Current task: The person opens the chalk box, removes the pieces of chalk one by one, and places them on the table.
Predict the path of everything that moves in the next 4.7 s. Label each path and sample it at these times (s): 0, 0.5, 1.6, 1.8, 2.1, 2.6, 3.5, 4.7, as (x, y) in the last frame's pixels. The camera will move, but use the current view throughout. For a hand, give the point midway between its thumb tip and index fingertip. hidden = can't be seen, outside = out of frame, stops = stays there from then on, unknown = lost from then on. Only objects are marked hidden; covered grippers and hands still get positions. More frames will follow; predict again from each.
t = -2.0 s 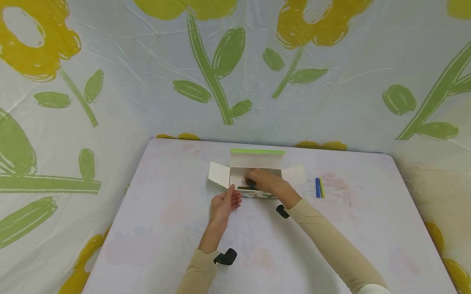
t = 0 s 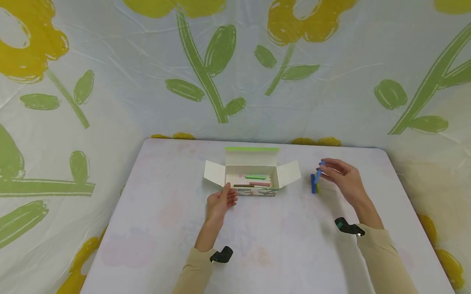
light blue chalk stick: (319, 172) (328, 184) (322, 187) stops
right hand: (330, 166) (338, 178) (330, 165) (322, 160) (307, 157) (277, 168) (259, 182) (260, 182)

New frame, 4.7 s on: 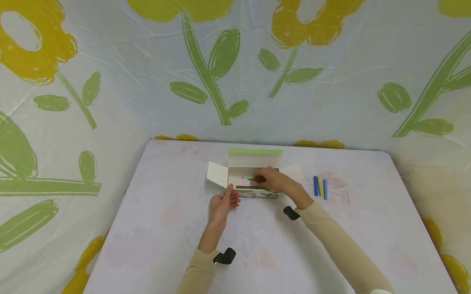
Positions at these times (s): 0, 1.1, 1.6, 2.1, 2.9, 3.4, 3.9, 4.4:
pink chalk stick: (255, 183) (297, 166) (321, 172) (334, 184) (331, 189) stops
right hand: (262, 185) (306, 159) (332, 165) (344, 177) (340, 181) (333, 170) (315, 160) (284, 164)

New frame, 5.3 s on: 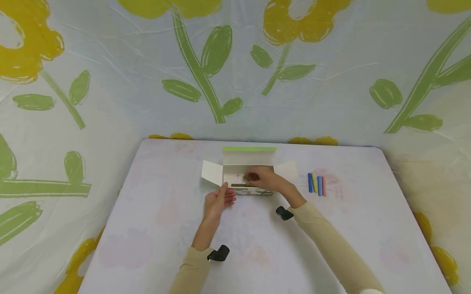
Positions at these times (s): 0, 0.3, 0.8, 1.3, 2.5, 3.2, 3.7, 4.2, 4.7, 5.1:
brown chalk stick: (241, 185) (241, 185) (242, 186) (245, 181) (292, 155) (321, 167) (330, 178) (329, 185) stops
right hand: (253, 182) (252, 184) (252, 185) (255, 182) (302, 159) (331, 170) (338, 180) (339, 185) (337, 179) (328, 165)

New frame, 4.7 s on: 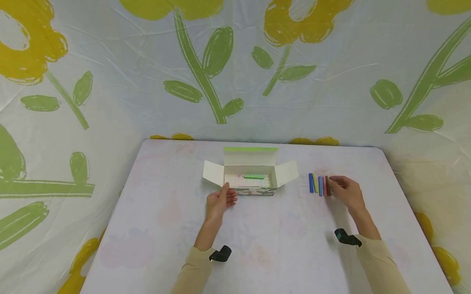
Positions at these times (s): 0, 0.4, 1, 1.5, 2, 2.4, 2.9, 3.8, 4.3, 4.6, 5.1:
mint green chalk stick: hidden hidden hidden hidden hidden hidden hidden (256, 173) (273, 170) (284, 165) (305, 163)
right hand: (338, 179) (329, 165) (304, 155) (278, 165) (259, 176) (254, 182) (253, 186) (259, 174) (277, 163) (290, 157) (314, 154)

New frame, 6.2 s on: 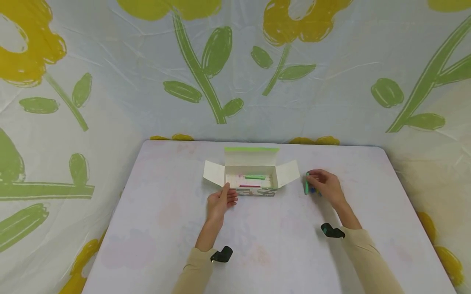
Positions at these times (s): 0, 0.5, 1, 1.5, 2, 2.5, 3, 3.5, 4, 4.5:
magenta chalk stick: (249, 186) (249, 186) (249, 186) (249, 186) (249, 186) (249, 186) (249, 186) (248, 186) (247, 184) (257, 175)
right hand: (316, 175) (310, 177) (313, 171) (310, 158) (294, 156) (271, 169) (258, 180) (254, 185) (255, 185) (262, 175)

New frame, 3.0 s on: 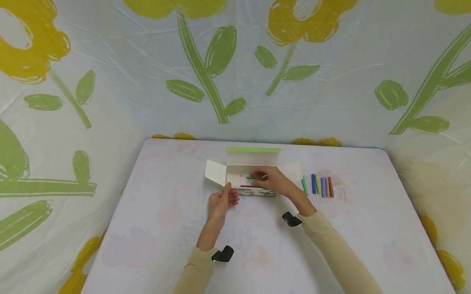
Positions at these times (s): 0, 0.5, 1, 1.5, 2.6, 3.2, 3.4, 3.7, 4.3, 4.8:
magenta chalk stick: (250, 186) (249, 186) (249, 184) (258, 175) (308, 159) (328, 170) (334, 176) (337, 182) (334, 186) (333, 184)
right hand: (259, 180) (256, 185) (256, 185) (264, 175) (316, 157) (337, 169) (343, 173) (346, 180) (343, 183) (341, 170)

